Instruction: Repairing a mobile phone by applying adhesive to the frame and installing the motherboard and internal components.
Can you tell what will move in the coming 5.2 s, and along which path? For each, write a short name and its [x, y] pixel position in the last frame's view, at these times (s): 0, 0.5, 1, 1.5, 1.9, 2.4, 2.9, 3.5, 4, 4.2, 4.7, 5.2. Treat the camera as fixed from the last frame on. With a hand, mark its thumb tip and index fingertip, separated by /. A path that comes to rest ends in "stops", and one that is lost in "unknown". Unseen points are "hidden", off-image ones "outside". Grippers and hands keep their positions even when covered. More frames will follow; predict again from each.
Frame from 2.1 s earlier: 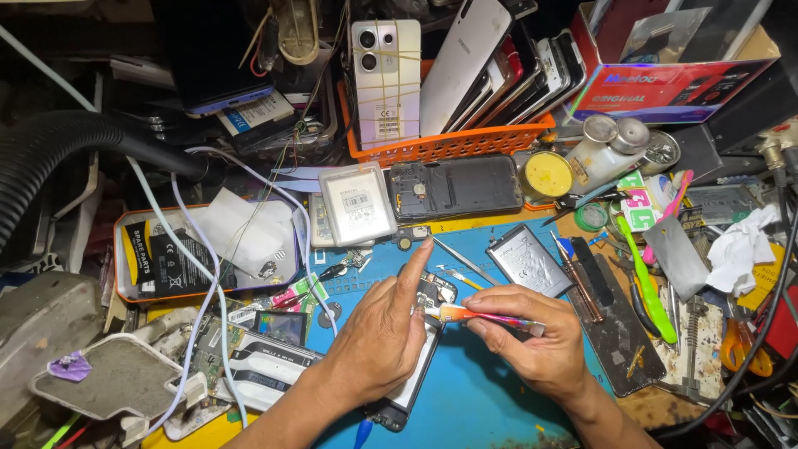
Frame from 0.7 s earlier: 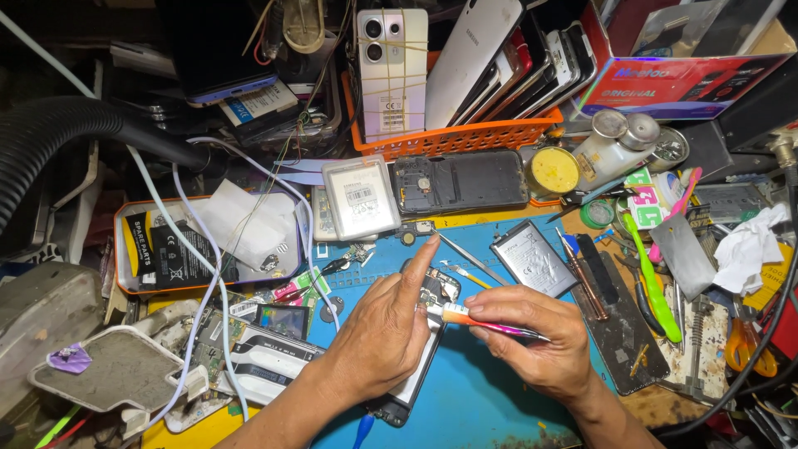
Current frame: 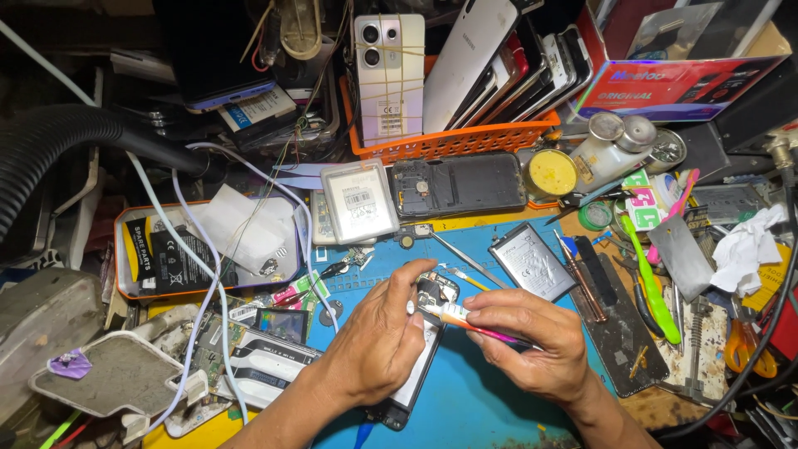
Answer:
opened black smartphone: [413, 353] [412, 338] [412, 338] [412, 338] [408, 336] [412, 338] [402, 313] [398, 319] stops
white and pink glue tube: [489, 331] [480, 339] [485, 318] [485, 331] [670, 278] [654, 303] stops
gray Infinix phone battery: [413, 372] [413, 368] [413, 365] [413, 365] [405, 354] [411, 346] [401, 329] [397, 339] stops
left hand: [417, 319]/[431, 265] [474, 381]/[459, 266] [435, 310]/[439, 306] [448, 340]/[445, 335] [438, 310]/[402, 244] [442, 336]/[404, 235] [447, 324]/[379, 209] [412, 273]/[412, 241] [427, 261]/[415, 253] [428, 262]/[420, 247] [428, 254]/[418, 250] [433, 251]/[417, 249]
right hand: [473, 332]/[470, 319] [458, 340]/[456, 331] [474, 324]/[472, 308] [480, 330]/[480, 328] [662, 280]/[669, 268] [495, 318]/[493, 295] [432, 288]/[433, 239] [422, 280]/[421, 239] [437, 263]/[424, 242] [439, 262]/[427, 241] [437, 267]/[423, 240] [434, 271]/[421, 237]

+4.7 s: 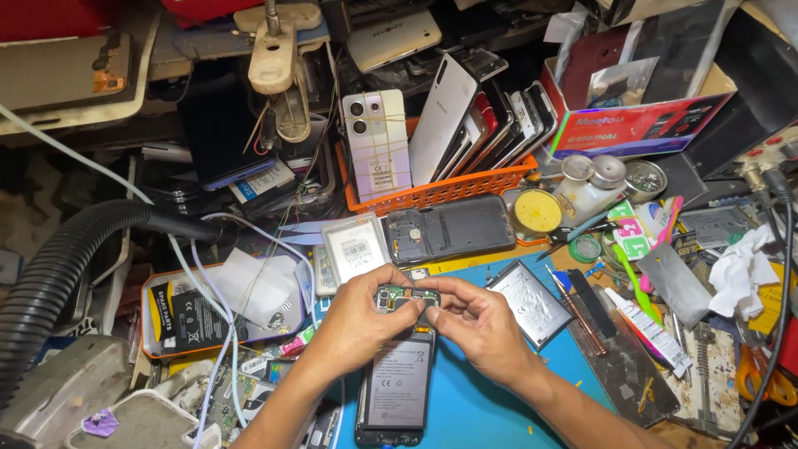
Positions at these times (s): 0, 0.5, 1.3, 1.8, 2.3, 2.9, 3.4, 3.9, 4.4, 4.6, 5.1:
opened black smartphone: [398, 365] [397, 365] [398, 367] [398, 368] [396, 367] [396, 358] [399, 368] [409, 363] [415, 358] stops
gray Infinix phone battery: [398, 383] [397, 382] [398, 384] [399, 384] [396, 383] [396, 374] [400, 386] [410, 379] [418, 373] stops
left hand: [419, 301]/[411, 297] [423, 298]/[410, 296] [420, 302]/[411, 299] [421, 305]/[413, 299] [424, 299]/[413, 298] [412, 312]/[378, 274] [416, 351]/[411, 352] [424, 351]/[431, 340] [426, 347]/[439, 353] stops
right hand: [429, 312]/[415, 287] [426, 316]/[413, 285] [428, 318]/[413, 287] [435, 303]/[418, 288] [427, 320]/[413, 286] [431, 311]/[419, 277] [430, 299]/[414, 286] [436, 298]/[423, 274] [435, 297]/[424, 275] [437, 293]/[423, 272] [449, 288]/[429, 273]

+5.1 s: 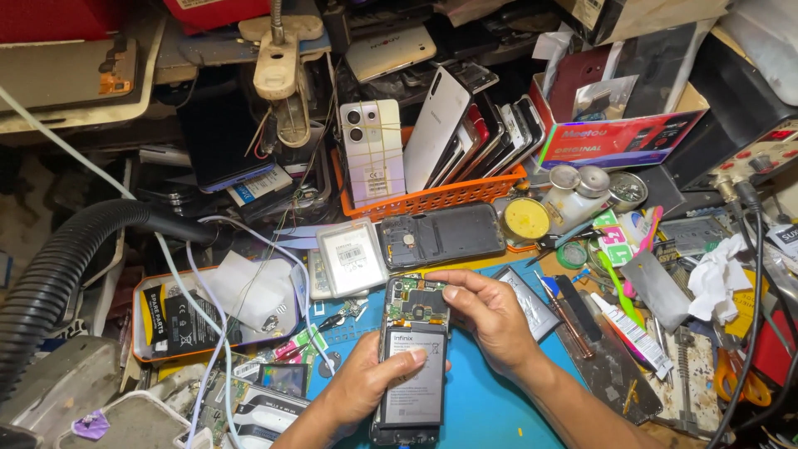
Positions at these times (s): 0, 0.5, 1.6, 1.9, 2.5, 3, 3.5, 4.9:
opened black smartphone: [413, 362] [406, 358] [396, 347] [389, 355] [388, 365] [382, 339] [369, 344] [384, 349]
gray Infinix phone battery: [413, 377] [407, 373] [398, 362] [390, 366] [389, 375] [385, 353] hidden [382, 364]
left hand: [423, 350]/[434, 354] [418, 349]/[435, 335] [401, 333]/[426, 320] [396, 333]/[427, 323] [396, 337]/[434, 332] [347, 288]/[422, 301] [369, 302]/[378, 267] [363, 327]/[446, 332]
right hand: [446, 292]/[426, 278] [435, 305]/[421, 269] [435, 304]/[423, 269] [429, 315]/[417, 294] [437, 324]/[428, 309] [423, 317]/[419, 285] [366, 430]/[377, 327] [436, 301]/[424, 292]

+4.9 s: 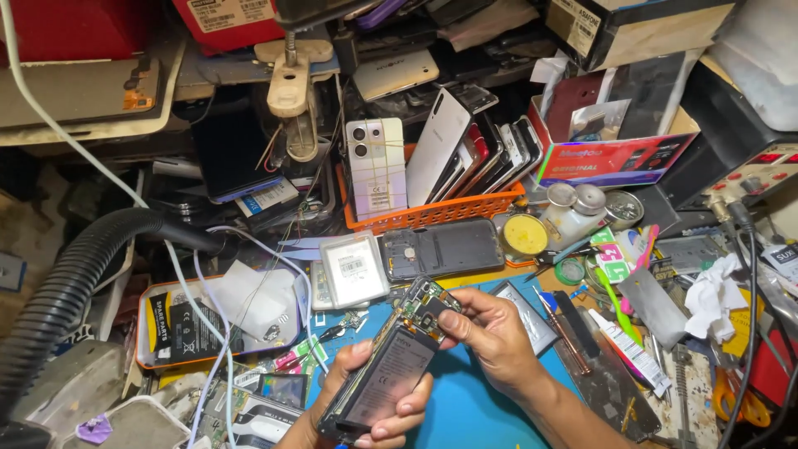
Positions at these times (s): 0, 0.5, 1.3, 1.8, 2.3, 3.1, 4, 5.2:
opened black smartphone: [389, 363] [388, 360] [398, 360] [396, 359] [393, 361] [399, 356] [411, 367] [409, 364]
gray Infinix phone battery: [388, 378] [387, 376] [395, 377] [392, 377] [393, 377] [403, 371] [416, 383] [414, 378]
left hand: [369, 341]/[451, 347] [369, 342]/[453, 339] [369, 337]/[455, 339] [374, 342]/[458, 340] [375, 340]/[460, 340] [391, 337]/[449, 342] [414, 347]/[439, 400] [408, 339]/[441, 397]
right hand: [441, 316]/[429, 307] [450, 307]/[431, 302] [445, 312]/[431, 309] [448, 309]/[431, 303] [450, 307]/[437, 311] [447, 328]/[444, 306] [443, 329]/[435, 324] [439, 336]/[429, 319]

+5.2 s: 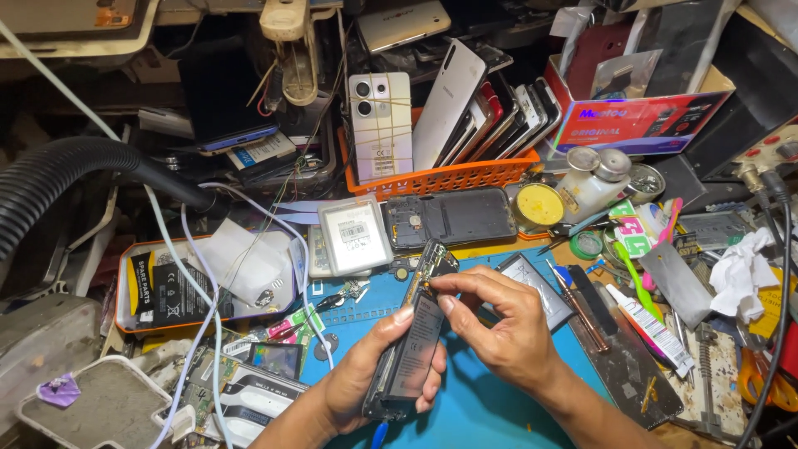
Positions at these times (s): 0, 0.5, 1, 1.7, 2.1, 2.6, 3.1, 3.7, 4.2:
opened black smartphone: [410, 332] [404, 325] [327, 294] [395, 309] [393, 303] [389, 294] [414, 343] [404, 343] [421, 391]
gray Infinix phone battery: [415, 348] [409, 339] [341, 306] [407, 328] [410, 319] [419, 293] [537, 271] [531, 282] [531, 282]
blue charging cable: [380, 434] [380, 434] [414, 414] [406, 425] [406, 425] [406, 425] [406, 425] hidden hidden
left hand: [409, 306]/[444, 369] [403, 304]/[444, 302] [340, 297]/[325, 244] [391, 302]/[432, 327] [373, 286]/[427, 281] [364, 277]/[412, 267] [413, 322]/[418, 316] [403, 317]/[412, 302] [445, 389]/[429, 350]
right hand: [444, 301]/[433, 284] [456, 290]/[454, 281] [393, 373]/[389, 378] [402, 390]/[407, 281] [406, 379]/[414, 287] [417, 341]/[431, 260] [557, 265]/[549, 246] outside outside

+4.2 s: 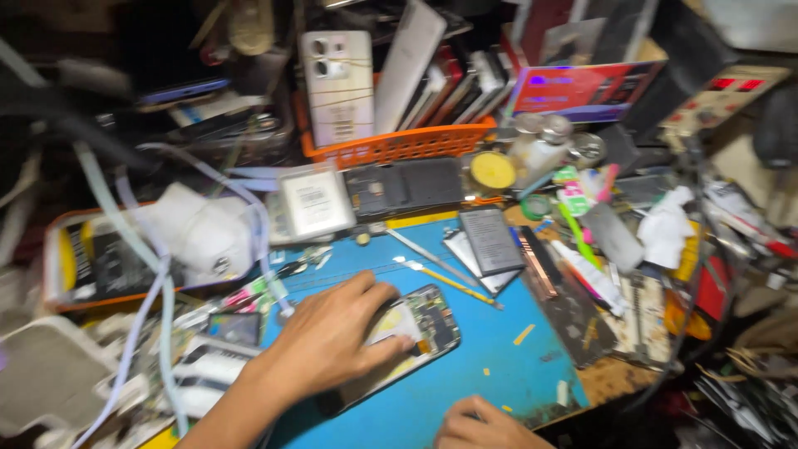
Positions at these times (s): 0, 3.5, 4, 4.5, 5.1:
multimeter probe with red lead: hidden hidden [362, 293] [337, 330] [320, 319]
multimeter probe with black lead: hidden outside [511, 370] [459, 361] [464, 357]
left hand: [408, 343]/[391, 310] outside [392, 303]/[390, 307] [360, 325]/[371, 313] [332, 311]/[354, 313]
right hand: outside outside [460, 328]/[440, 306] [420, 341]/[421, 329] [428, 338]/[421, 329]

